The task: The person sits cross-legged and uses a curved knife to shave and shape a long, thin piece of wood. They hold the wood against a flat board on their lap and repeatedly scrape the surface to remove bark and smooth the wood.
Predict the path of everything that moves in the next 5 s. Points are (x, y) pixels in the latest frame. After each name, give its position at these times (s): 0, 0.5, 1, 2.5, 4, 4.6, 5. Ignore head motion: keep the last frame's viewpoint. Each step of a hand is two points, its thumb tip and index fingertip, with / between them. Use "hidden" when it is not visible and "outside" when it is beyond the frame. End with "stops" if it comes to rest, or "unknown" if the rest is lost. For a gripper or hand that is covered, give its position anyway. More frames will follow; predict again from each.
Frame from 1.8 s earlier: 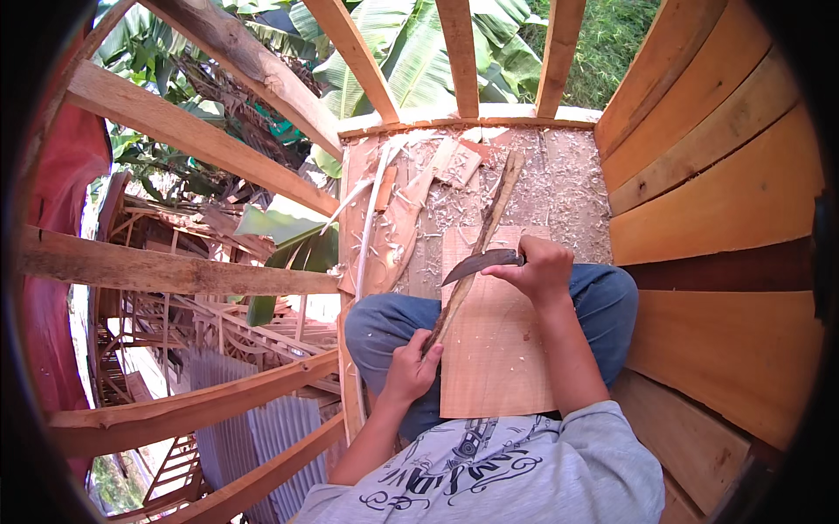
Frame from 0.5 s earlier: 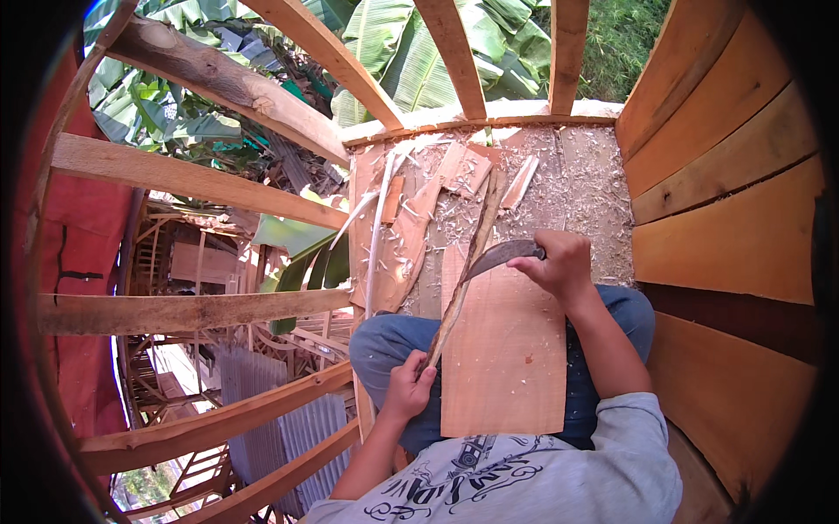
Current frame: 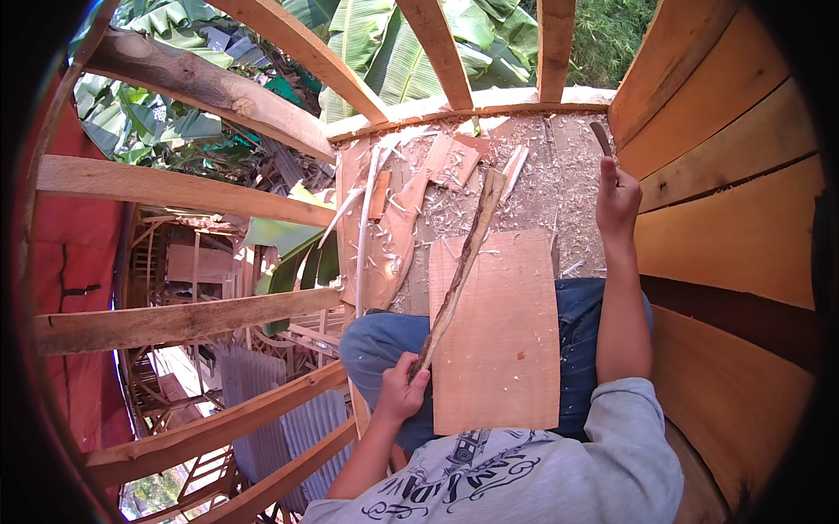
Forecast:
curved knife: (604, 147) (611, 133) (520, 220) (464, 282) (443, 324) (482, 258) (482, 287)
long thin wooden stick with bark: (463, 271) (465, 272) (456, 285) (446, 277) (441, 274) (437, 278) (466, 279)
left hand: (427, 369)/(420, 364) (440, 378)/(425, 367) (436, 367)/(428, 360) (431, 363)/(429, 359) (431, 361)/(428, 359) (442, 319)/(456, 327) (471, 330)/(471, 314)
right hand: (593, 161)/(596, 189) (598, 155)/(596, 188) (533, 265)/(527, 230) (486, 293)/(476, 281) (476, 321)/(463, 311) (495, 260)/(496, 260) (480, 302)/(508, 279)

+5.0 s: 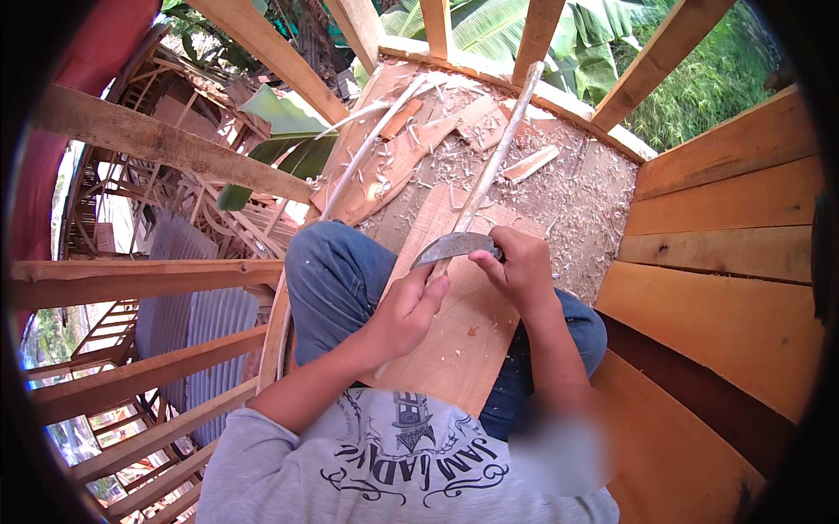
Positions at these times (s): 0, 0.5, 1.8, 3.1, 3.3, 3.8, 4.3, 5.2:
curved knife: (469, 244) (603, 189) (480, 240) (491, 234) (471, 256) (459, 267) (490, 240) (492, 244)
long thin wooden stick with bark: (461, 227) (506, 276) (481, 189) (490, 199) (485, 201) (487, 206) (491, 200) (494, 221)
left hand: (444, 278)/(447, 265) (455, 341)/(452, 343) (452, 286)/(447, 272) (448, 298)/(443, 282) (445, 301)/(442, 285) (440, 297)/(435, 282) (444, 293)/(435, 273) (453, 299)/(459, 313)
right hand: (463, 257)/(495, 250) (589, 198)/(583, 229) (479, 254)/(505, 255) (477, 258)/(496, 259) (474, 264)/(495, 262) (469, 264)/(484, 262) (483, 254)/(506, 261) (486, 255)/(512, 261)

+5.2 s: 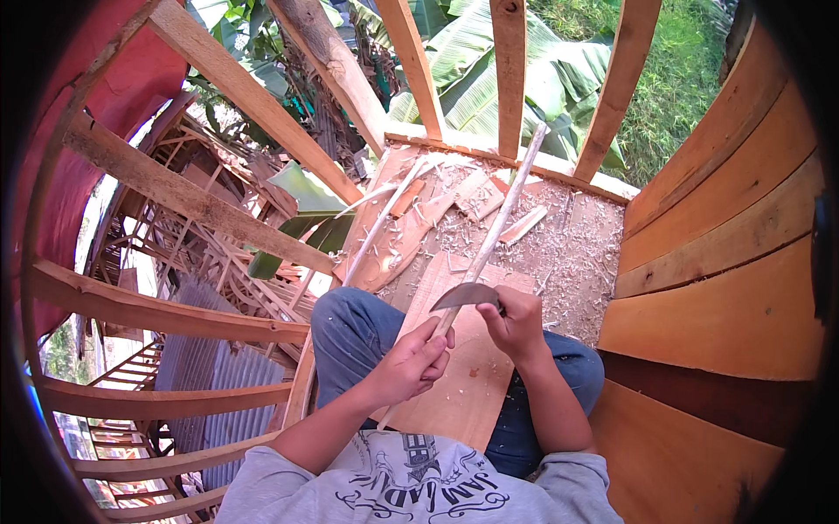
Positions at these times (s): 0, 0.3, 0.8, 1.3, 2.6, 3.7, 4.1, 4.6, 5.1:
curved knife: (480, 293) (471, 304) (493, 275) (481, 288) (457, 329) (539, 236) (533, 243) (533, 269) (535, 278)
long thin wooden stick with bark: (473, 271) (469, 278) (471, 277) (469, 268) (475, 273) (466, 269) (444, 273) (402, 280) (381, 338)
left hand: (444, 336)/(452, 348) (446, 343)/(450, 345) (446, 341)/(449, 340) (443, 345)/(444, 337) (442, 351)/(448, 337) (439, 349)/(439, 341) (425, 351)/(421, 343) (379, 361)/(399, 355) (360, 380)/(380, 381)
right hand: (474, 302)/(501, 307) (462, 315)/(492, 311) (482, 289)/(499, 298) (471, 300)/(491, 311) (455, 335)/(484, 328) (529, 251)/(538, 265) (516, 265)/(527, 272) (518, 290)/(523, 288) (525, 298)/(536, 306)

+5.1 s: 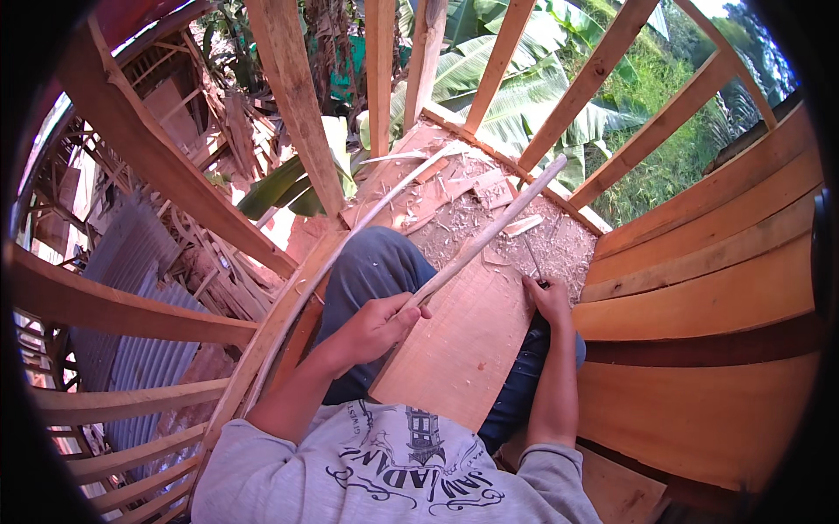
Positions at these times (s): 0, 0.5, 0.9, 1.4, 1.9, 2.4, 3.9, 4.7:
curved knife: (537, 266) (543, 262) (560, 268) (503, 269) (486, 278) (584, 254) (492, 253) (498, 263)
long thin wooden stick with bark: (450, 271) (462, 281) (465, 277) (469, 275) (480, 266) (457, 255) (465, 255) (466, 247)
left hand: (421, 309)/(428, 317) (430, 319)/(425, 321) (428, 317)/(418, 320) (424, 320)/(420, 318) (422, 323)/(418, 316) (410, 316)/(409, 311) stops
right hand: (527, 279)/(531, 290) (538, 270)/(537, 282) (553, 275)/(548, 301) (503, 273)/(527, 292) (482, 287)/(511, 304) (574, 257)/(584, 291) (487, 259)/(513, 282) (494, 279)/(506, 298)

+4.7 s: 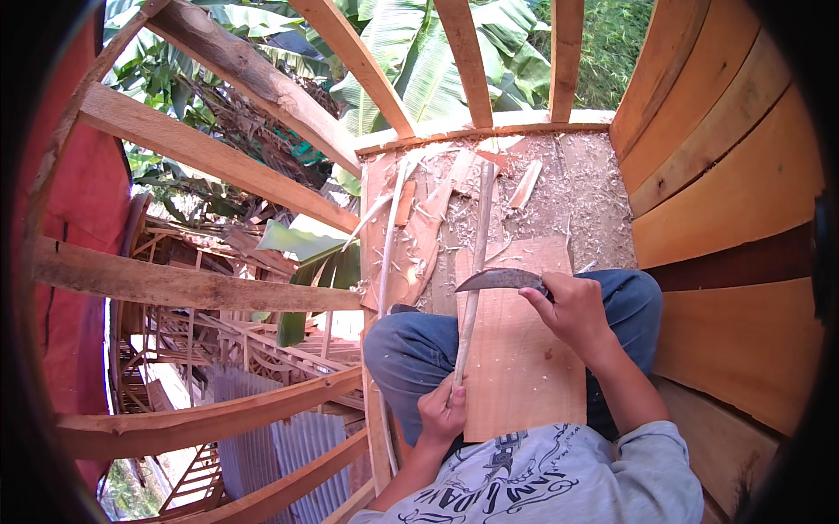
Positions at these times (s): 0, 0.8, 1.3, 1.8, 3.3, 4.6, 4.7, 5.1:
curved knife: (513, 279) (500, 310) (510, 310) (510, 326) (563, 275) (528, 291) (515, 313) (551, 276)
long thin wooden stick with bark: (476, 275) (490, 284) (496, 286) (506, 289) (492, 326) (502, 320) stops
left hand: (462, 385)/(461, 374) (466, 394)/(463, 379) (467, 394)/(462, 379) (473, 397)/(467, 381) (435, 400)/(430, 395) (442, 398)/(438, 396) stops
right hand: (517, 302)/(545, 306) (512, 332)/(528, 332) (521, 330)/(540, 333) (533, 329)/(546, 331) (572, 326)/(562, 291) (549, 327)/(543, 303) (548, 330)/(541, 306) (553, 337)/(551, 307)

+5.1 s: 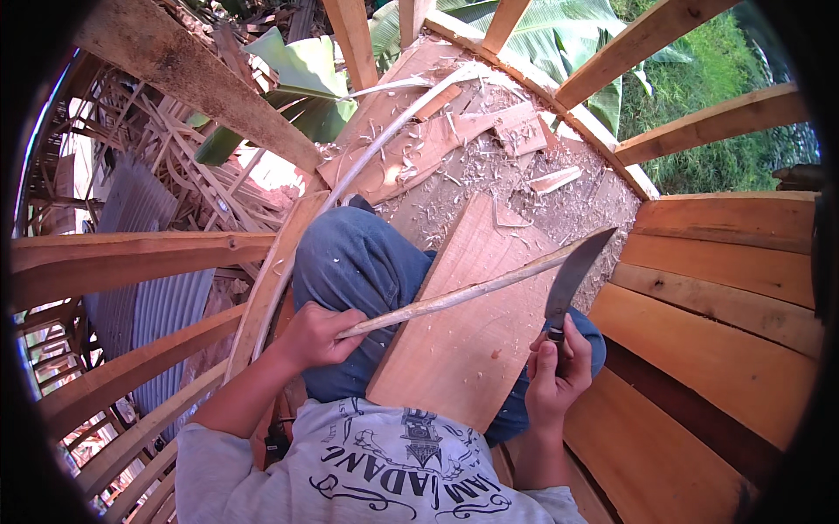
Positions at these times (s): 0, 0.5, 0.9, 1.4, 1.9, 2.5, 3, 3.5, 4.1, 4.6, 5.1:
curved knife: (562, 295) (533, 298) (517, 298) (545, 286) (553, 286) (476, 302) (531, 296) (541, 278) (487, 291) (525, 288) (541, 320)
long thin wooden stick with bark: (468, 292) (476, 291) (475, 288) (473, 286) (472, 287) (472, 284) (471, 286) (469, 279) (466, 275) (464, 270) (428, 238)
left hand: (364, 333)/(361, 328) (364, 336)/(362, 329) (366, 333)/(363, 326) (368, 331)/(363, 328) (367, 333)/(363, 328) (368, 331)/(363, 328) (368, 332)/(365, 328) (364, 329)/(364, 325) (368, 329)/(363, 325) (366, 328)/(362, 324) (378, 312)/(397, 315)
right hand: (525, 349)/(542, 322) (516, 349)/(531, 323) (511, 350)/(526, 322) (525, 342)/(539, 316) (522, 346)/(537, 315) (499, 349)/(505, 323) (507, 355)/(520, 330) (504, 343)/(514, 319) (486, 348)/(490, 322) (511, 341)/(523, 317) (532, 360)/(535, 350)

